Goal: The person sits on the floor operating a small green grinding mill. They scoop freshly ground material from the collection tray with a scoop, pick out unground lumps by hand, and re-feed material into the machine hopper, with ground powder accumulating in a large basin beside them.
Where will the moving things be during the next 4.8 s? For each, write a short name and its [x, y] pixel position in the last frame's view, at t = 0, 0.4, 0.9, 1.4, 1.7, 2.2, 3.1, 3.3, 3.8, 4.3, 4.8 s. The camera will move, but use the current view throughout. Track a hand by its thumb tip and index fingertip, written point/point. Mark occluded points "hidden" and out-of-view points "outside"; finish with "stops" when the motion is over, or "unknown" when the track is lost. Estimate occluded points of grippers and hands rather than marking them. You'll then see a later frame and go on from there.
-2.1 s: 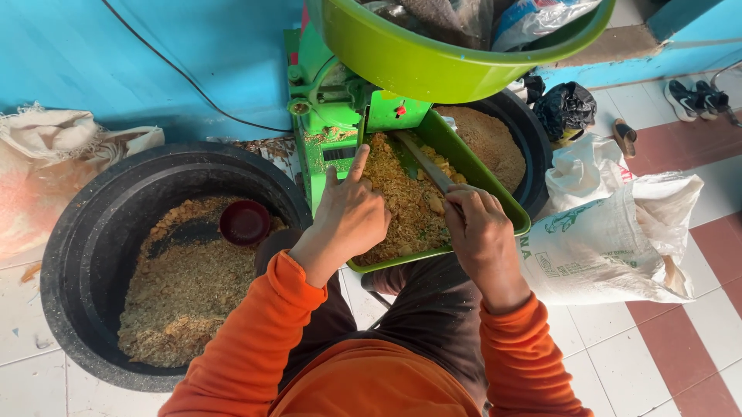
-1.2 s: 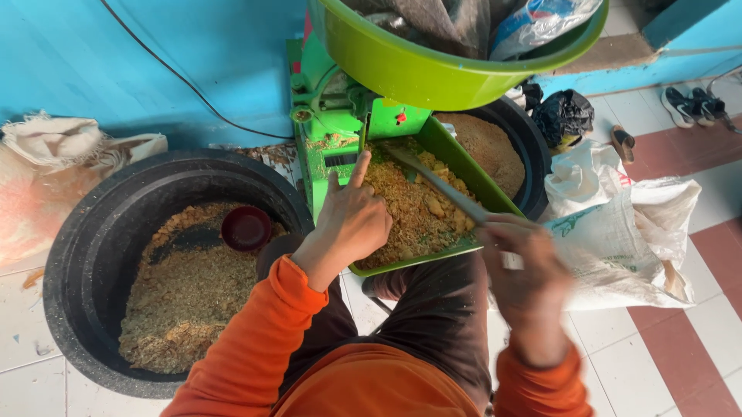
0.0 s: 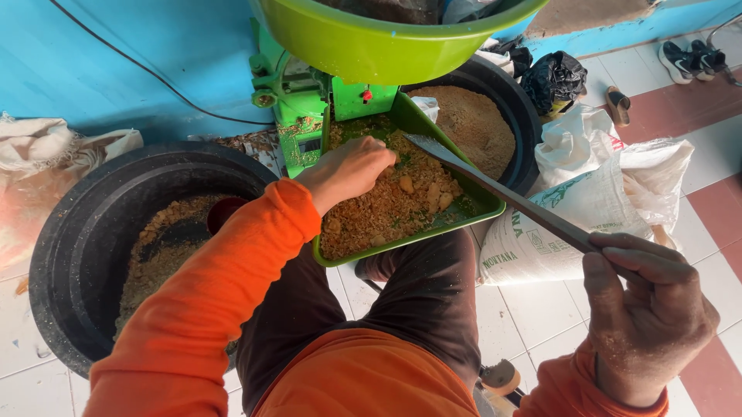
long wooden spatula: [522, 204] [522, 210] [485, 196] [433, 168] [417, 164] [506, 182] [433, 170] [439, 179] [404, 168] [562, 205] [523, 198]
left hand: [371, 165]/[384, 168] [376, 154]/[384, 154] [345, 214]/[356, 198] [343, 194]/[334, 204] [342, 183]/[338, 195] [423, 214]/[438, 199] [338, 179]/[335, 185] [345, 184]/[346, 178] [345, 186]/[347, 183] [350, 187]/[350, 184] [348, 190]/[348, 190]
right hand: [591, 256]/[616, 263] [591, 264]/[618, 267] [520, 226]/[538, 223] [458, 203]/[465, 196] [431, 195]/[439, 188] [588, 233]/[607, 231] [459, 207]/[465, 201] [467, 207]/[476, 202] [412, 198]/[417, 191] [621, 243]/[644, 227] [598, 235]/[625, 223]

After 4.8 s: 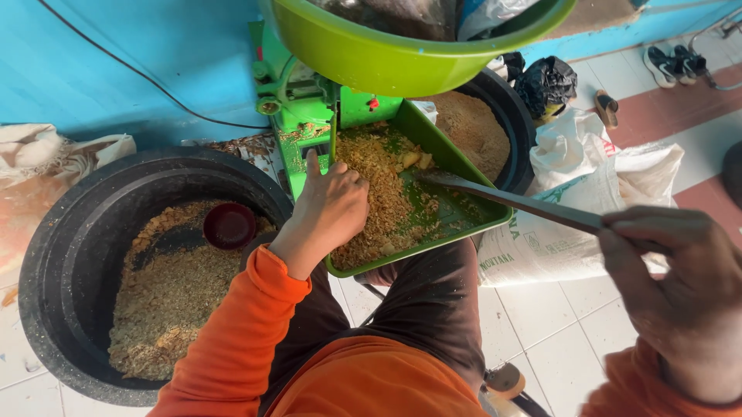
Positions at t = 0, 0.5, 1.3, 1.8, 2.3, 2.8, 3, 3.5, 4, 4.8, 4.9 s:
long wooden spatula: [533, 206] [512, 186] [513, 203] [406, 95] [374, 111] [352, 115] [349, 118] [329, 110] [333, 116] [339, 130] [341, 132]
left hand: [354, 197]/[353, 197] [359, 194]/[362, 188] [423, 212]/[432, 163] [414, 123]/[401, 115] [384, 136]/[370, 130] [367, 137]/[355, 132] [365, 139]/[351, 135] [347, 130]/[336, 123] [350, 132]/[345, 122] [361, 153]/[356, 139] [360, 154]/[357, 141]
right hand: [609, 243]/[636, 231] [613, 222]/[629, 230] [594, 236]/[616, 240] [462, 192]/[461, 180] [391, 197]/[390, 188] [414, 181]/[412, 179] [411, 235]/[401, 235] [362, 249]/[350, 255] [380, 214]/[371, 220] [409, 220]/[411, 227] [416, 217]/[427, 226]

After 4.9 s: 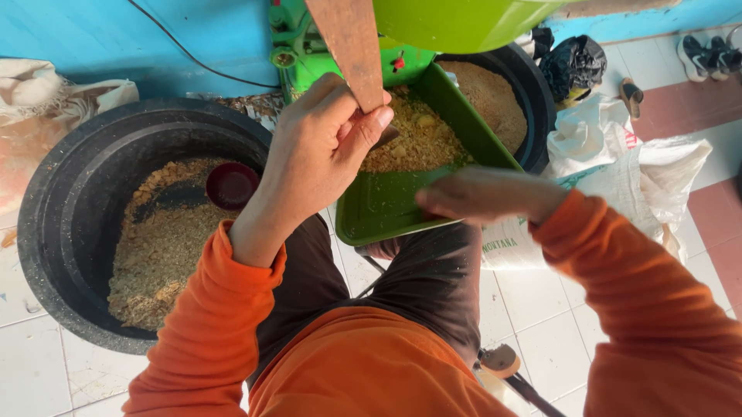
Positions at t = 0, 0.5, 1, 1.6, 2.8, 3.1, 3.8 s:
long wooden spatula: [366, 88] [371, 95] [374, 87] [464, 113] [482, 159] [494, 160] [546, 144]
left hand: [386, 115]/[383, 101] [391, 122]/[386, 107] [392, 119]/[384, 108] [450, 149]/[433, 152] [418, 176]/[390, 158] [413, 182]/[391, 156] [401, 179]/[384, 135]
right hand: [430, 192]/[440, 202] [452, 168]/[453, 169] [459, 139]/[463, 122] [530, 205]/[554, 126] [511, 190]/[539, 191] [537, 188]/[565, 183] [648, 150]/[681, 127]

